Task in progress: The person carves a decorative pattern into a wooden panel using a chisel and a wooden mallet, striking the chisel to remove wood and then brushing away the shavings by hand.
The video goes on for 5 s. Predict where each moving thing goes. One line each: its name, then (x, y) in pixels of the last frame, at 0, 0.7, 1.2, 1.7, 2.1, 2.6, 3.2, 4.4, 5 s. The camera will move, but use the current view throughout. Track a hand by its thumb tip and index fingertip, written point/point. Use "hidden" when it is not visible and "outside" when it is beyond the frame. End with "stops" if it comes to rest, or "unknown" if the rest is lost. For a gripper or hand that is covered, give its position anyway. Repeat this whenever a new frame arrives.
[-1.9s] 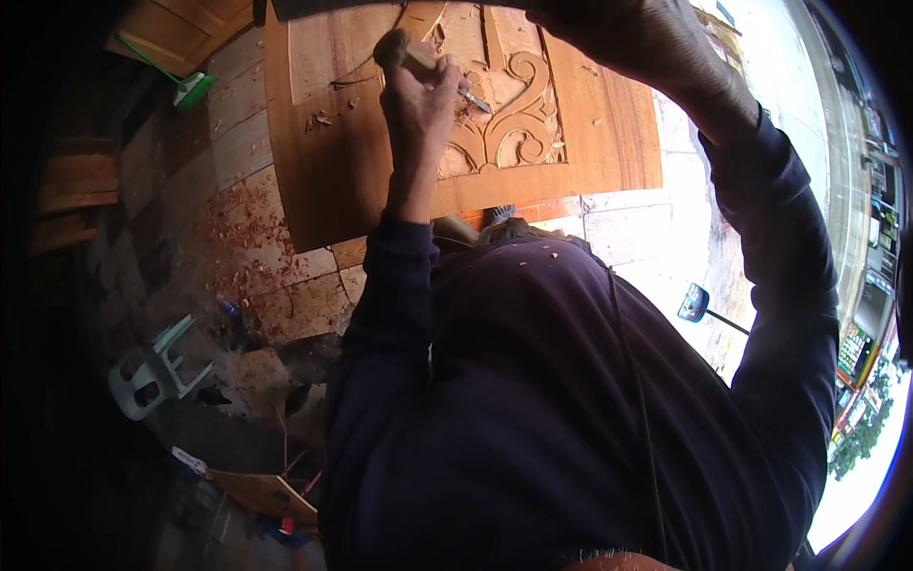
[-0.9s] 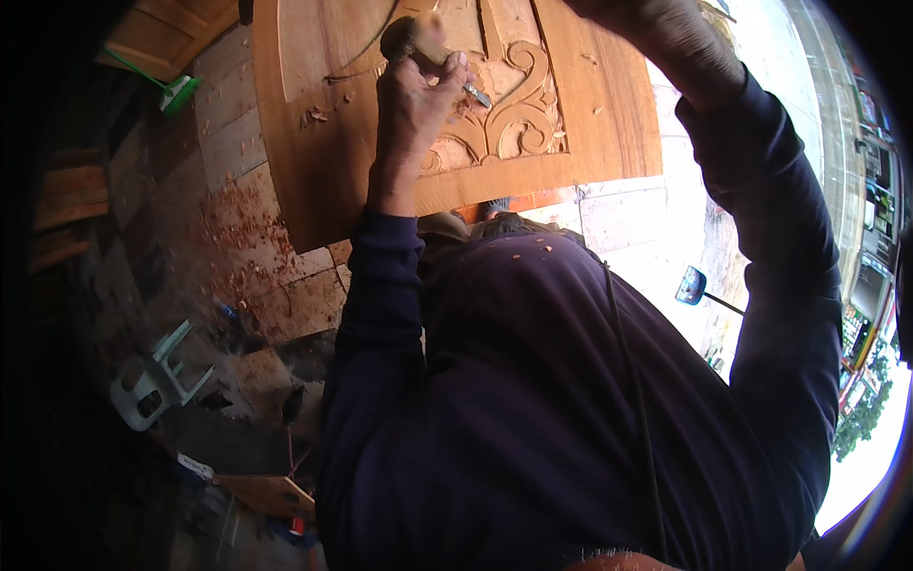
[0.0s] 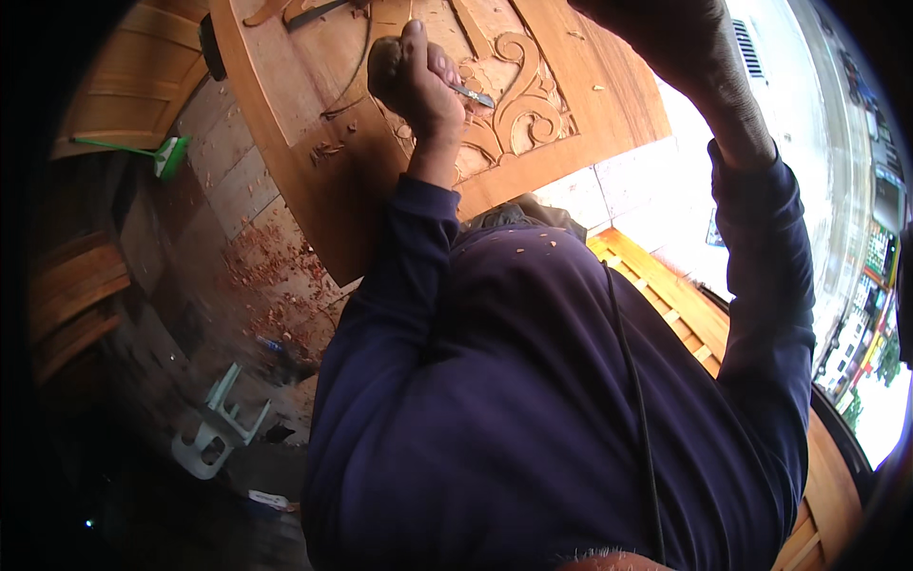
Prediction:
chisel with worn wooden handle: (428, 74) (424, 70) (439, 62) (449, 76) (457, 47) (451, 57) (485, 42) (473, 52) (426, 75)
dark wooden block mallet: hidden hidden hidden (437, 4) outside outside (587, 1) outside outside
left hand: (415, 22)/(411, 60) (414, 16)/(412, 49) (444, 11)/(437, 40) (452, 19)/(447, 47) (465, 2)/(458, 26) (473, 9)/(458, 35) outside/(502, 18) (493, 13)/(485, 41) (434, 26)/(422, 59)
right hand: (599, 7)/outside outside outside outside (563, 5)/outside unknown

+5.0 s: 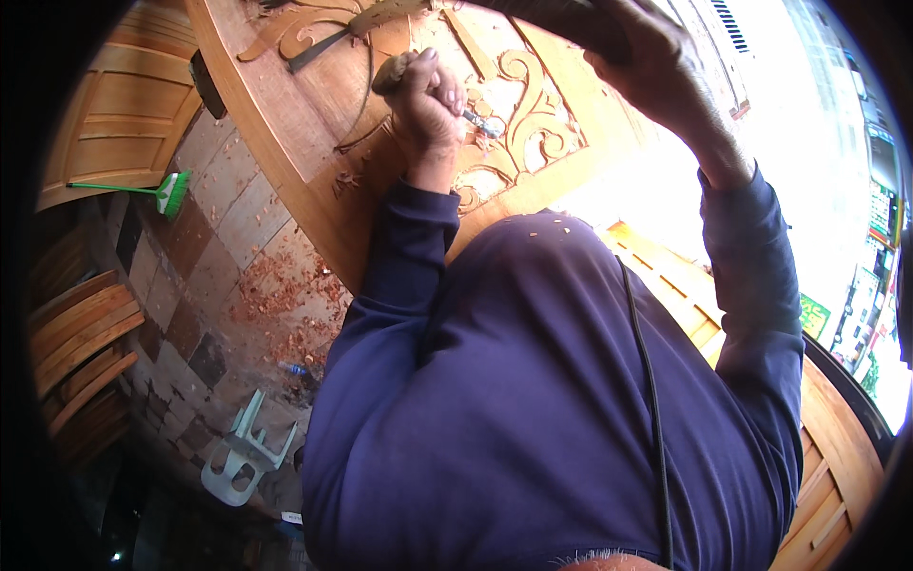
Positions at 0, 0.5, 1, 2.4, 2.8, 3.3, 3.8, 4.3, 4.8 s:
chisel with worn wooden handle: (438, 100) (467, 78) (459, 87) (428, 182) (424, 168) (435, 188) (385, 103) (429, 105) (435, 100)
dark wooden block mallet: (549, 14) hidden hidden (629, 81) (636, 84) (650, 93) (636, 104) (633, 108) (638, 98)
left hand: (440, 49)/(432, 84) (481, 34)/(472, 70) (467, 43)/(474, 70) (445, 185)/(433, 140) (442, 177)/(433, 134) (449, 203)/(444, 145) (374, 53)/(393, 60) (386, 58)/(398, 93) (397, 48)/(407, 82)

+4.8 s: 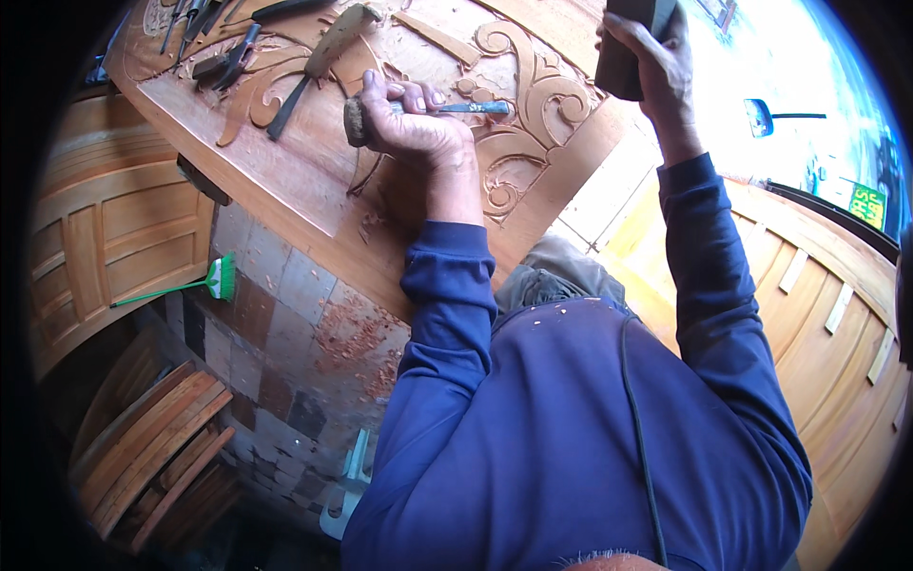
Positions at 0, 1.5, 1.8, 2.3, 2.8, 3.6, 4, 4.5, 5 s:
chisel with worn wooden handle: (425, 111) (443, 105) (453, 112) (432, 99) (436, 84) (461, 61) (450, 112) (559, 206) (524, 191)
dark wooden block mallet: (632, 29) (284, 79) (404, 99) (320, 32) (277, 24) (578, 8) (664, 40) (670, 246) (596, 316)
left hand: (360, 77)/(388, 106) (423, 59)/(425, 66) (414, 66)/(427, 74) (384, 45)/(408, 84) (405, 27)/(422, 64) (437, 8)/(441, 27) (474, 133)/(474, 78) (589, 257)/(595, 246) (540, 244)/(537, 234)
right hand: (612, 19)/outside (538, 42)/(414, 50) (530, 21)/(413, 44) (582, 2)/outside (542, 13)/outside (511, 37)/outside (627, 68)/(647, 33) (620, 268)/(635, 249) (524, 324)/(548, 319)

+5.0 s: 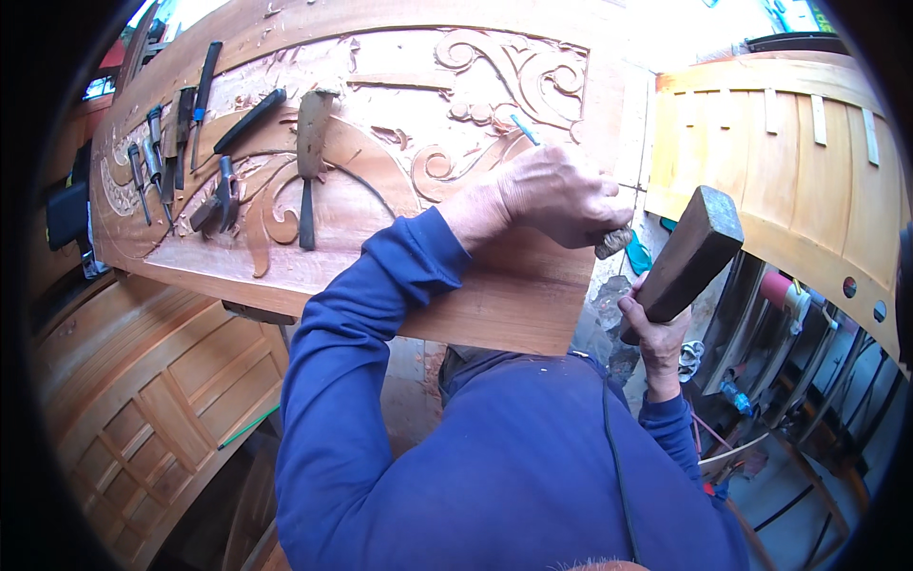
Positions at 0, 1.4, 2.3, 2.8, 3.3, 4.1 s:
chisel with worn wooden handle: (568, 178) (551, 149) (591, 133) (591, 120) (588, 113) (572, 105)
dark wooden block mallet: (685, 261) (643, 230) (729, 234) (722, 159) (704, 140) (691, 116)
left hand: (608, 221)/(600, 214) (606, 187)/(583, 165) (647, 143)/(638, 141) (655, 121)/(642, 116) (650, 111)/(634, 107) (646, 99)/(617, 85)
right hand: (624, 300)/(644, 285) (620, 223)/(681, 208) (659, 245)/(689, 237) (655, 193)/(689, 178) (656, 187)/(682, 164) (654, 180)/(697, 141)

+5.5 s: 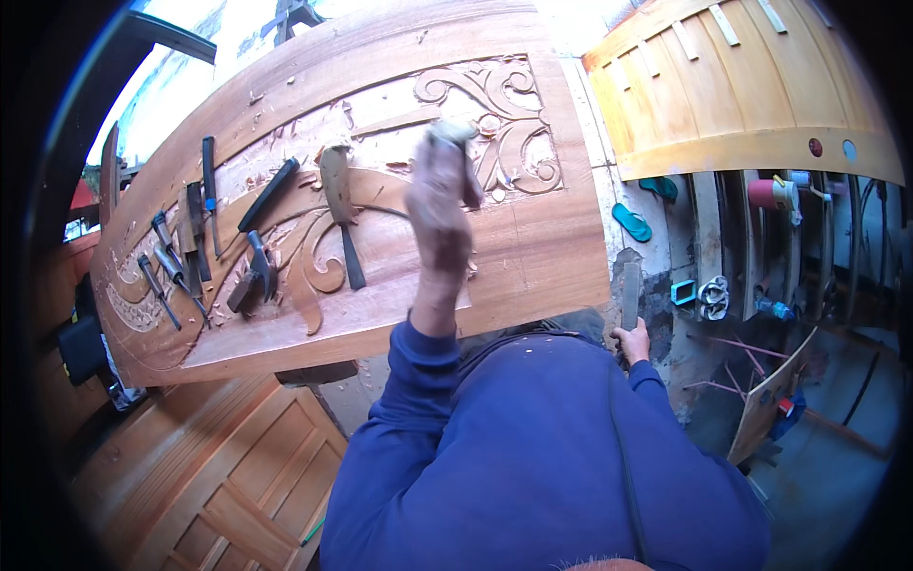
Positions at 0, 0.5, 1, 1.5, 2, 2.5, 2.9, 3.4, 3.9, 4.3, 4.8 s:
chisel with worn wooden handle: (456, 150) (432, 87) (551, 71) (549, 105) (552, 105) (551, 104) (553, 110) (554, 109) (550, 105) (550, 105) (442, 80)
dark wooden block mallet: (629, 304) (641, 231) (637, 205) (653, 202) (653, 118) (649, 99) (655, 89) (638, 95) (646, 86) (638, 74) (660, 108)
left hand: (462, 145)/(471, 135) (384, 37)/(414, 42) (579, 58)/(568, 51) (616, 98)/(585, 86) (606, 99)/(589, 79) (604, 97)/(589, 69) (610, 107)/(597, 87) (606, 100)/(592, 81) (601, 97)/(588, 77) (595, 102)/(581, 77) (418, 36)/(415, 28)
right hand: (614, 330)/(629, 320) (628, 262)/(644, 239) (624, 233)/(637, 209) (635, 228)/(646, 214) (626, 156)/(640, 131) (618, 143)/(630, 113) (625, 129)/(633, 112) (618, 143)/(628, 116) (618, 134)/(630, 103) (621, 134)/(636, 85) (631, 156)/(640, 132)

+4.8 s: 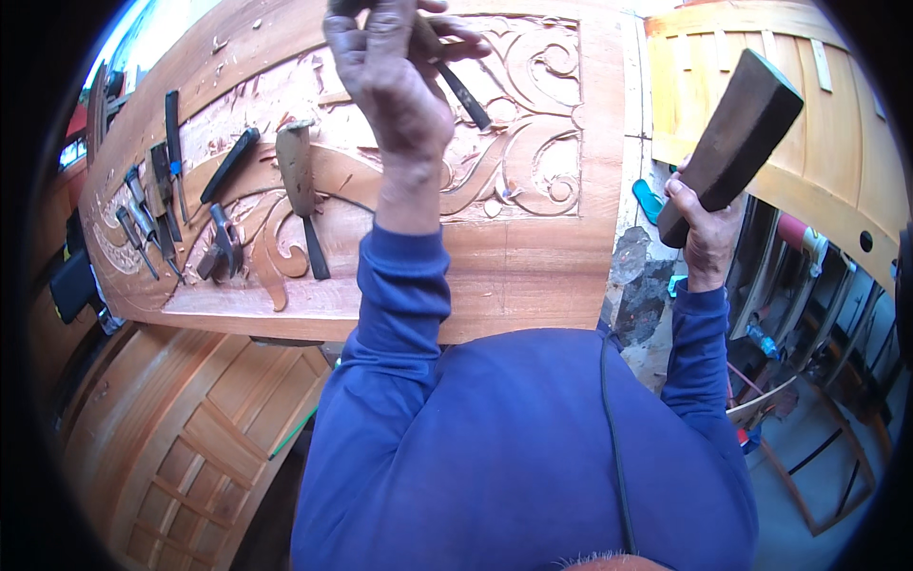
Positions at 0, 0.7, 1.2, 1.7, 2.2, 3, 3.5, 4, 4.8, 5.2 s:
chisel with worn wooden handle: (432, 54) (425, 62) (434, 60) (420, 65) (427, 65) (455, 47) (417, 82) (424, 75) (398, 253) (461, 239)
dark wooden block mallet: (730, 143) (720, 87) (648, 16) (622, 17) outside outside outside outside (623, 50) (624, 193)
left hand: outside outside/(395, 5) outside/(397, 8) (371, 5)/(389, 13) outside outside (367, 27)/(387, 44) (395, 24)/(401, 38) (436, 225)/(412, 201) (473, 256)/(422, 182)
right hand: (673, 186)/(694, 158) (656, 139)/(680, 102) unknown

